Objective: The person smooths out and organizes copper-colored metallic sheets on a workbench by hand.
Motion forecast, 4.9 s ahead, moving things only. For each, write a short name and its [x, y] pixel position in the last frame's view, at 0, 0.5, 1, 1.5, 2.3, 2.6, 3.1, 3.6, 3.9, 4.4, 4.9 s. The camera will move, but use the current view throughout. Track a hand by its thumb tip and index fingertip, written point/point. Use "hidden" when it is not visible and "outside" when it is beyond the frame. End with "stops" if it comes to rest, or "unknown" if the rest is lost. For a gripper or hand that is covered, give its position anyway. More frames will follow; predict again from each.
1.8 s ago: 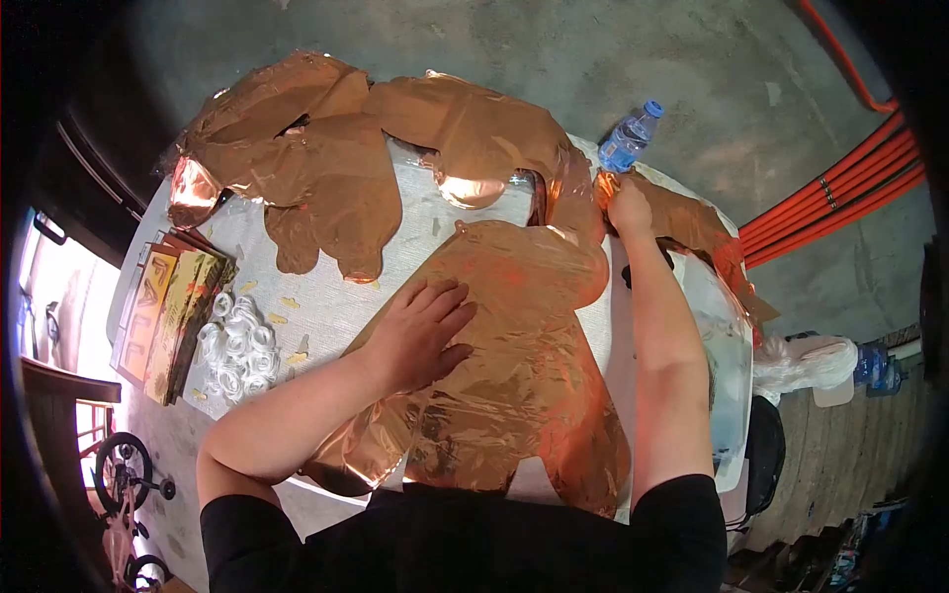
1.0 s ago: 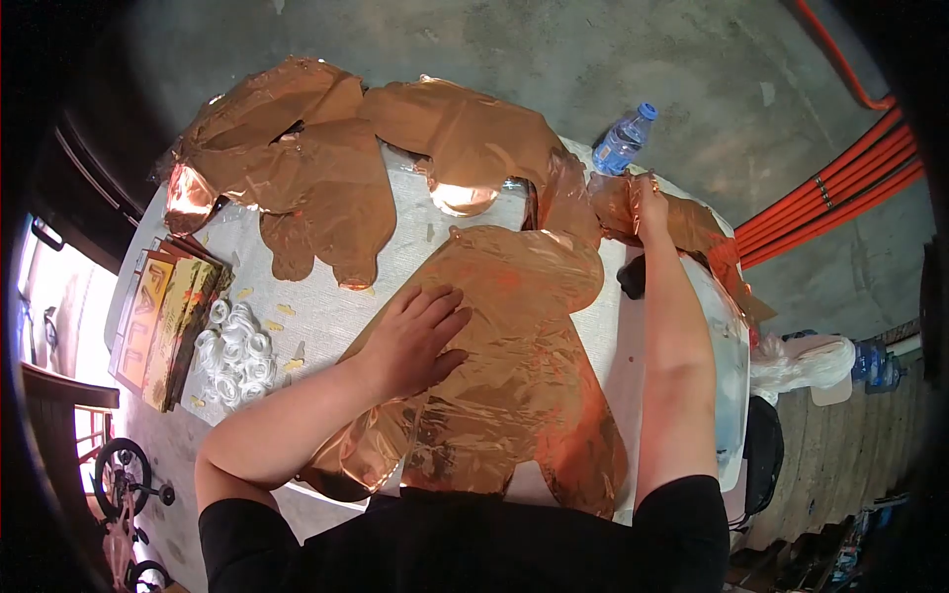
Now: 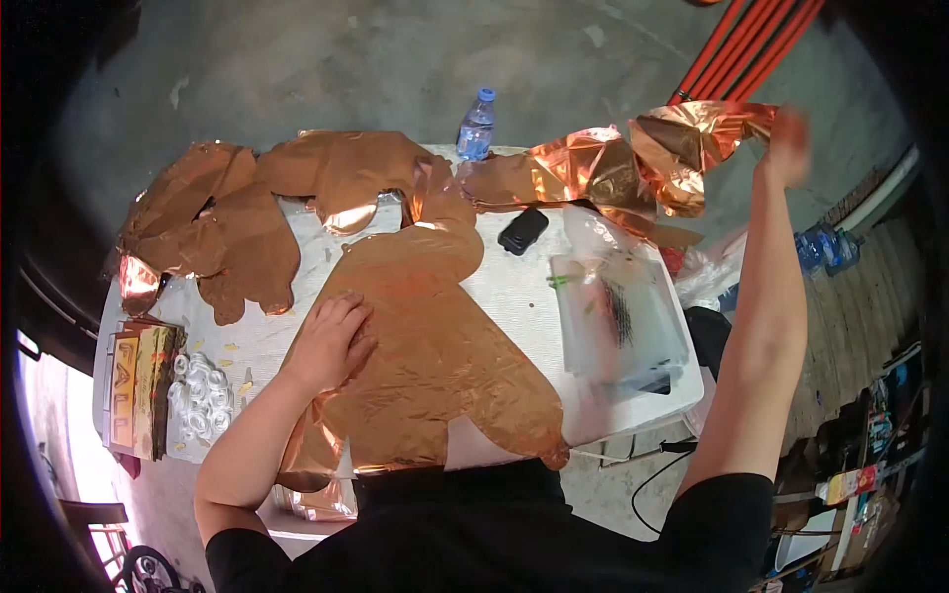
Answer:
long copper foil letter balloon: [675, 145] [729, 148] [599, 113] [350, 283] [505, 198] [573, 138] [439, 280] [405, 354] [402, 348] [413, 336] [400, 349]
left hand: [368, 343]/[368, 307] [367, 342]/[366, 307] [369, 342]/[365, 309] [366, 337]/[367, 310] [370, 341]/[365, 309] [369, 343]/[365, 314] [369, 342]/[366, 312] [367, 335]/[370, 310] [365, 340]/[365, 309] [364, 339]/[364, 306] [345, 322]/[345, 285]
right hand: [790, 132]/[790, 125] [839, 152]/[841, 146] [731, 39]/[720, 25] [439, 383]/[409, 373] [639, 178]/[634, 179] [728, 227]/[718, 197] [486, 181]/[481, 174] [487, 457]/[502, 440] [442, 470]/[425, 456] [398, 333]/[400, 284] [379, 360]/[374, 306]

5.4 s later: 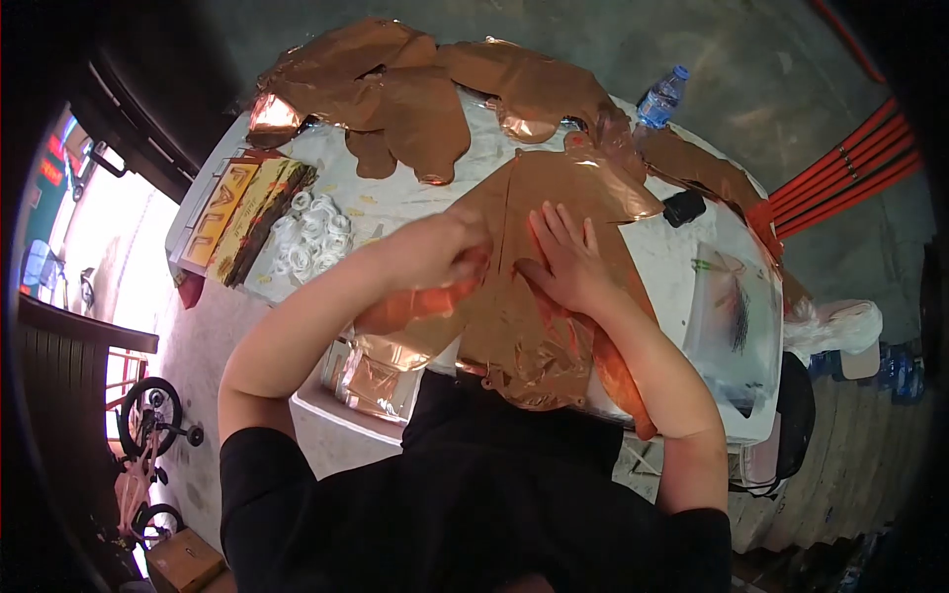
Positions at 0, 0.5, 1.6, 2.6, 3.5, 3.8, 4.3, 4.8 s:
left hand: [468, 267]/[480, 253] [472, 290]/[487, 260] [470, 307]/[481, 280] [472, 307]/[485, 276] [554, 205]/[559, 198] [567, 203]/[570, 201] [569, 221]/[579, 200] [568, 221]/[580, 200]

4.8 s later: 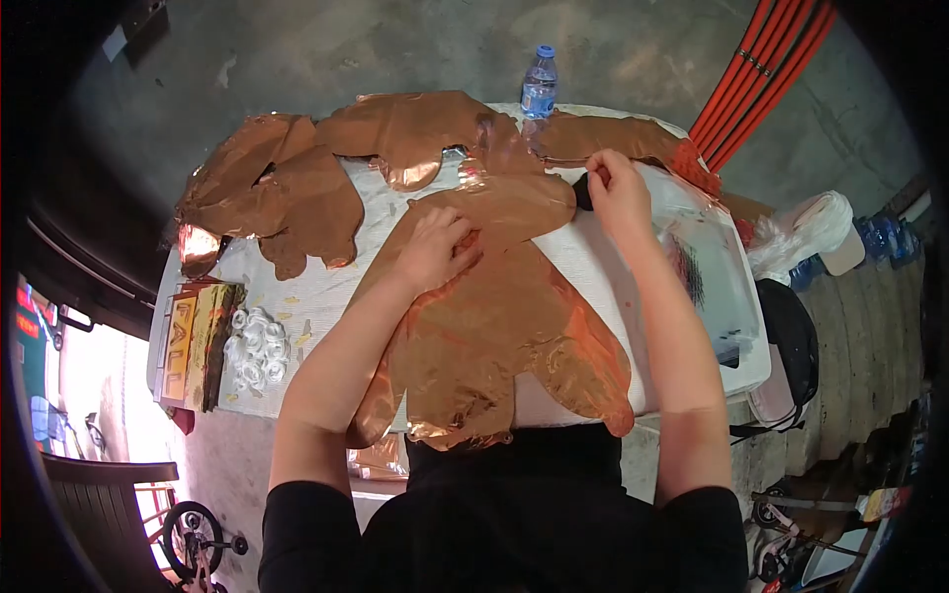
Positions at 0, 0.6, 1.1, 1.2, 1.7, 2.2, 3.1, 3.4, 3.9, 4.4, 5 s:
long copper foil letter balloon: [477, 301] [472, 305] [468, 317] [467, 322] [462, 318] hidden hidden hidden hidden hidden hidden
wide A-shaped copper foil balloon: [482, 316] [484, 319] [472, 321] [460, 321] [451, 325] [453, 321] [445, 329] [445, 333] [441, 327] [437, 321] [442, 318]
left hand: [473, 252]/[477, 227] [474, 251]/[483, 225] [477, 251]/[486, 231] [473, 252]/[481, 233] [474, 248]/[484, 230] [463, 259]/[470, 249] [455, 252]/[469, 238] [457, 253]/[464, 243] [458, 240]/[460, 236] [484, 230]/[496, 212] [483, 210]/[478, 185]
right hand: [596, 173]/[596, 167] [562, 282]/[573, 279] [509, 279]/[483, 239] [454, 309]/[431, 260] [504, 236]/[501, 226] [434, 238]/[445, 197] [484, 335]/[471, 286] [471, 321]/[478, 267] [467, 329]/[477, 270] stops

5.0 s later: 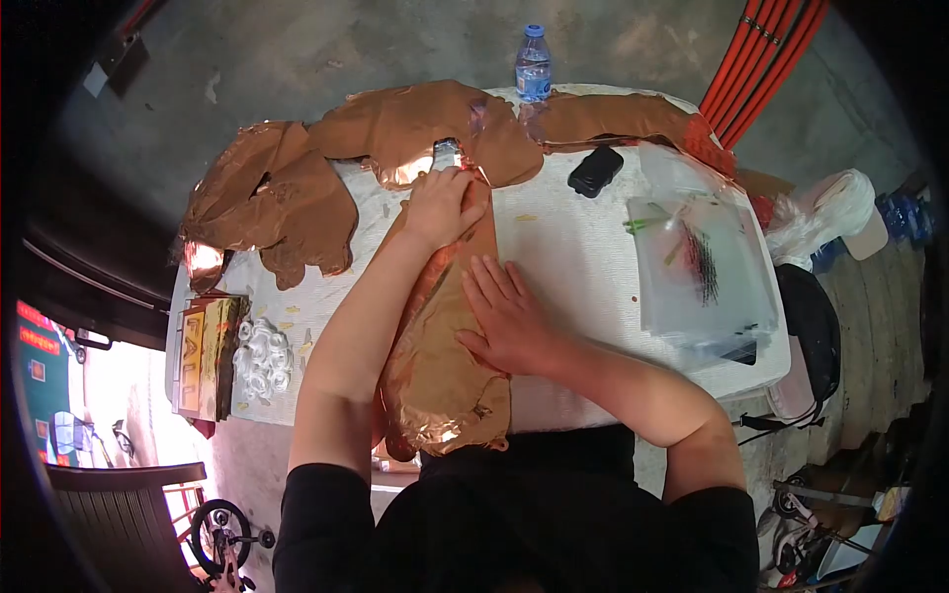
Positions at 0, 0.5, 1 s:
wide A-shaped copper foil balloon: [445, 316] [424, 327] [411, 341]
left hand: [479, 205]/[472, 179] [394, 279]/[379, 256] [333, 399]/[310, 394]

